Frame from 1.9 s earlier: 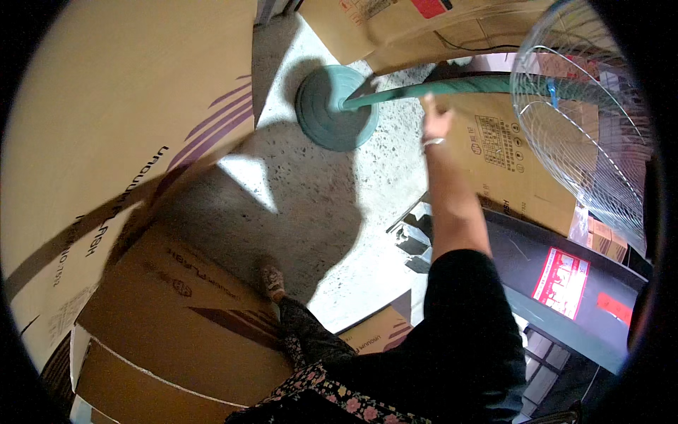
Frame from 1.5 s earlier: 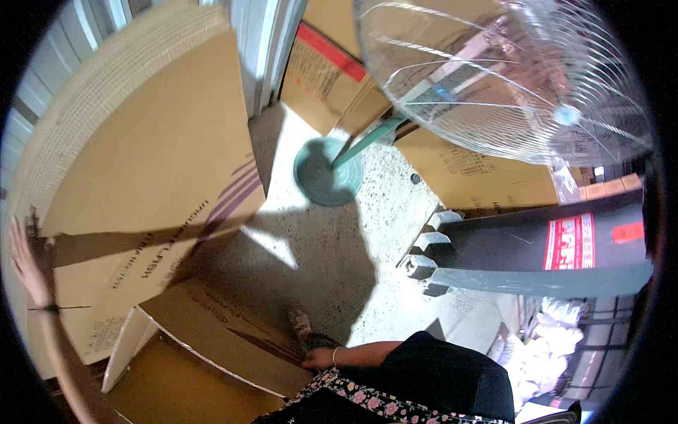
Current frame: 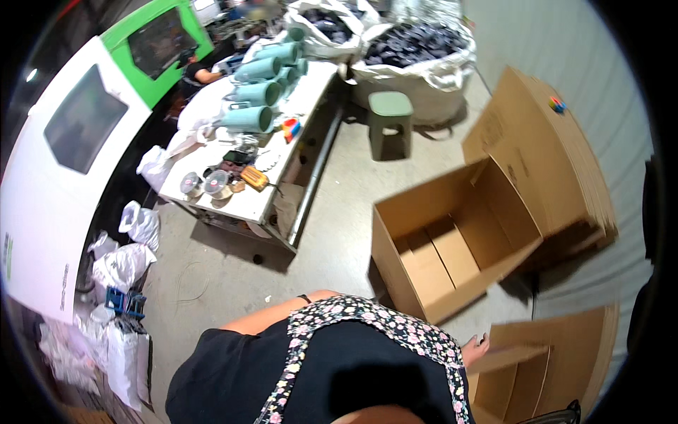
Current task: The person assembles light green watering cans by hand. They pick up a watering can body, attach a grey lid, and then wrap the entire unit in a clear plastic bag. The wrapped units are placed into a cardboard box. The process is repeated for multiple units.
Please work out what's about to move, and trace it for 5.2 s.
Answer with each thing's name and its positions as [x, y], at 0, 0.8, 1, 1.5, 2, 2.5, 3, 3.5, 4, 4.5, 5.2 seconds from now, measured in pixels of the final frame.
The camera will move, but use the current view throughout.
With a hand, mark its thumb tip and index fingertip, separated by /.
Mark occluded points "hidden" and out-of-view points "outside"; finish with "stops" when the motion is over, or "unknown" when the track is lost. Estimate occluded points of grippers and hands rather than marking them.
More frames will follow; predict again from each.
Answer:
light green can body: [254, 94] [254, 94] [254, 94] [254, 94] [254, 94] [255, 92] [241, 69] [255, 99] [257, 94] stops
left hand: [344, 306]/[351, 299] [292, 159]/[297, 156] [299, 134]/[304, 130] [306, 124]/[306, 128] [276, 132]/[267, 145] [267, 123]/[263, 130] [241, 98]/[239, 103] [276, 128]/[274, 135] [293, 132]/[292, 137] [352, 122]/[354, 127] [337, 122]/[335, 128]
right hand: [476, 336]/[486, 333] [396, 169]/[393, 180] [399, 154]/[397, 164] [391, 90]/[392, 94] [367, 83]/[368, 86] [347, 68]/[349, 71] [303, 63]/[305, 65] [308, 66]/[310, 68] [330, 71]/[332, 74] [319, 79]/[320, 81] [315, 111]/[317, 113]

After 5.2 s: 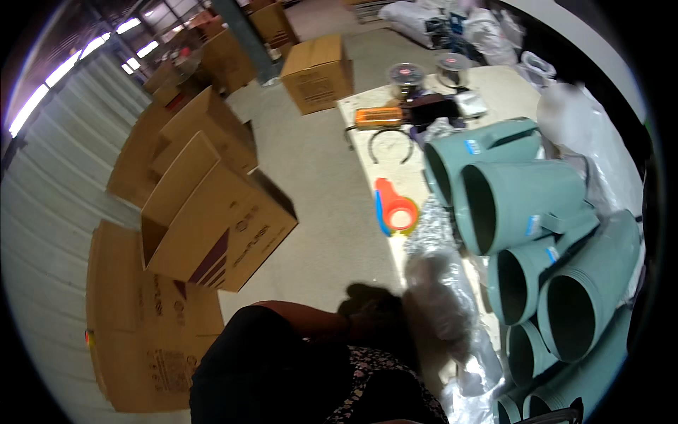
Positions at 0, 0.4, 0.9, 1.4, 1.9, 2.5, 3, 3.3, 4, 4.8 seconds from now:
open cardboard box: [217, 223] [217, 223] [217, 223] [224, 217] [210, 219] [263, 329] stops
light green can body: [591, 284] [591, 284] [591, 284] [591, 284] [591, 284] [550, 329] outside outside outside outside
left hand: [376, 338]/[382, 331] [367, 347]/[373, 339] [311, 264]/[308, 243] [199, 217]/[192, 207] [221, 251]/[226, 241] [256, 288]/[280, 261] outside outside outside outside
right hand: [461, 364]/[458, 364] [444, 355]/[441, 354] [423, 370]/[423, 368] outside [459, 418]/[463, 414] outside/[519, 405] unknown

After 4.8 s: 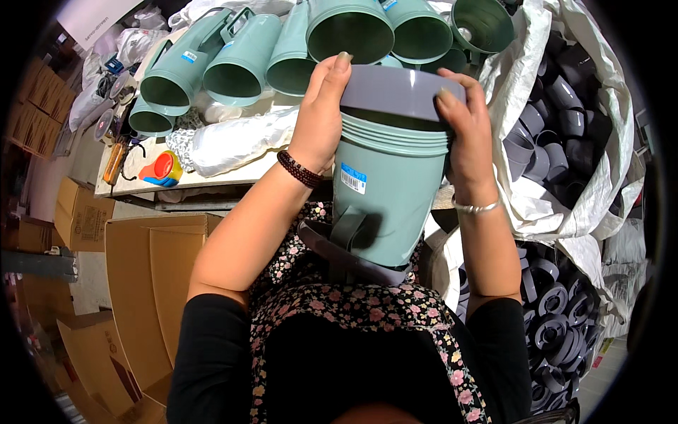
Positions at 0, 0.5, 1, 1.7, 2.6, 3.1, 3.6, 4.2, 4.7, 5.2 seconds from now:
light green can body: [383, 191] [375, 203] [353, 198] [323, 228] [324, 219] [324, 219] [353, 171] [305, 232] [130, 309] [227, 251]
grey ring-shaped screw lid: [400, 93] [379, 118] [345, 113] [331, 158] [324, 155] [324, 155] [385, 105] [259, 178] [170, 246] hidden
clear plastic bag: hidden hidden hidden [397, 146] [329, 105] [335, 153] [369, 147] [267, 238] [139, 298] [220, 250]
grey cup-shaped cap: [516, 154] [516, 154] [516, 154] [516, 154] [516, 154] [516, 154] [521, 142] [549, 168] [97, 389] [230, 260]
left hand: [337, 60]/[359, 65] [350, 183]/[329, 92] [318, 133]/[310, 101] [334, 139]/[337, 132] [225, 101]/[233, 96] [263, 175]/[268, 171] [266, 197]/[268, 193] [159, 231]/[168, 213] outside/[93, 406] [214, 240]/[220, 245]
right hand: [443, 95]/[442, 82] [398, 205]/[431, 103] [378, 137]/[390, 91] [418, 113]/[402, 114] [402, 143]/[399, 140] [399, 185]/[393, 178] [522, 137]/[521, 129] [557, 179]/[570, 144] [258, 239]/[242, 209] [342, 67]/[345, 59]

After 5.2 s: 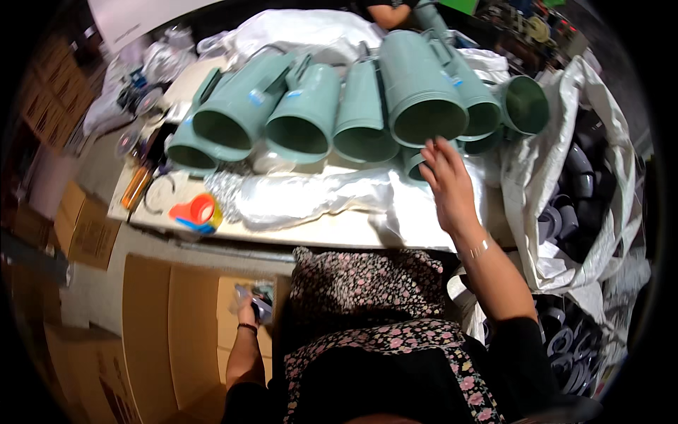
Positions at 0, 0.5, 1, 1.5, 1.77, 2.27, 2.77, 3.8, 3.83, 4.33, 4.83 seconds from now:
light green can body: [422, 90] [385, 206] [385, 255] [445, 262] [452, 273] [443, 274] [439, 262] [441, 290] [440, 292] [428, 286] [409, 274]
grey ring-shaped screw lid: hidden hidden hidden [558, 270] [491, 193] [471, 189] [460, 178] [452, 212] [449, 212] [440, 200] [407, 180]
left hand: [246, 290]/[253, 295] [187, 241]/[197, 212] [486, 206]/[459, 221] [499, 210]/[497, 192] [511, 191]/[499, 184] [471, 179]/[471, 175] [453, 164]/[454, 166] [475, 282]/[477, 222] [474, 284]/[473, 224] [454, 264]/[449, 215] [423, 236]/[413, 191]
right hand: [434, 157]/[429, 145] [515, 209]/[508, 198] [524, 308]/[529, 301] [571, 298]/[583, 281] [550, 255]/[552, 215] [532, 225]/[534, 193] [518, 198]/[509, 181] [489, 279]/[518, 228] [488, 280]/[516, 227] [470, 264]/[499, 219] [448, 219]/[463, 200]

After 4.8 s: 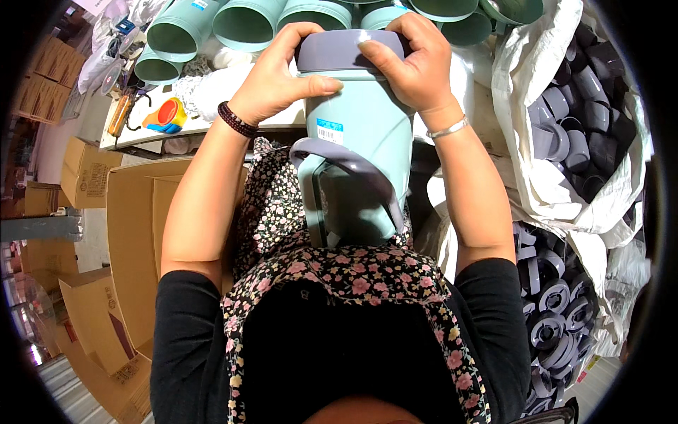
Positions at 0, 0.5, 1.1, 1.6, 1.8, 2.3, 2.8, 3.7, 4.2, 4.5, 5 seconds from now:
light green can body: [355, 154] [320, 190] [331, 166] [331, 166] [371, 175] [279, 216] [150, 231] [231, 208] hidden hidden hidden
light green can body: [443, 7] [443, 7] [443, 7] [443, 7] [443, 7] [443, 7] [443, 7] [443, 7] outside [432, 119] [391, 148]
grey ring-shaped screw lid: [350, 51] [312, 122] [333, 100] [333, 100] [403, 106] [325, 114] [203, 145] hidden hidden hidden hidden
clear plastic bag: hidden hidden [404, 36] [364, 92] [402, 132] [273, 198] [151, 229] [227, 208] hidden hidden hidden
grey cup-shaped cap: hidden [540, 132] [540, 132] [540, 132] [535, 113] [566, 104] [79, 314] [200, 204] hidden hidden hidden
left hand: [331, 83]/[322, 40] [251, 80]/[251, 92] outside [249, 137]/[258, 120] [310, 144]/[318, 139] [175, 239]/[164, 193] [94, 346]/[66, 336] [190, 206]/[202, 204] [124, 151]/[132, 134] outside outside/[363, 6]
right hand: [356, 56]/[387, 43] [388, 103]/[386, 103] [463, 30]/[452, 26] [413, 159]/[407, 164] [539, 103]/[537, 93] [584, 116]/[600, 81] [269, 105]/[253, 72] [398, 98]/[400, 92] outside [491, 109]/[498, 104] [495, 256]/[493, 255]

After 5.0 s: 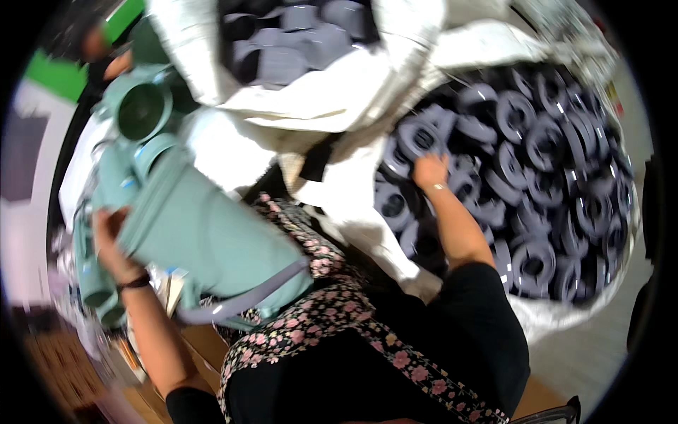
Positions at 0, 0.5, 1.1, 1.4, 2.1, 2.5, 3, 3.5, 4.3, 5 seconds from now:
light green can body: [212, 238] [221, 236] [187, 264] [180, 280] [194, 260] [182, 305] [190, 278] [192, 280] [186, 281] [186, 275]
grey ring-shaped screw lid: [421, 139] [175, 150] [145, 198] [144, 222] [146, 210] [147, 280] [162, 243] [160, 249] [154, 255] [156, 244]
clear plastic bag: hidden hidden hidden hidden hidden hidden [206, 193] [171, 215] [213, 206] [120, 194]
left hand: [101, 218]/[110, 211] [101, 194]/[120, 171] [102, 251]/[103, 233] [153, 294]/[102, 264] [122, 245]/[126, 235] [101, 310]/[113, 302] [169, 266]/[144, 256] [175, 277]/[140, 265] [161, 285]/[133, 275] [98, 252]/[97, 250]
right hand: [421, 166]/[421, 167] [188, 130]/[197, 122] [110, 226]/[116, 188] [149, 288]/[109, 226] [124, 233]/[132, 212] [206, 207]/[199, 199] [189, 173]/[197, 185] [154, 193]/[153, 195] [186, 211]/[184, 211] [152, 132]/[153, 134]

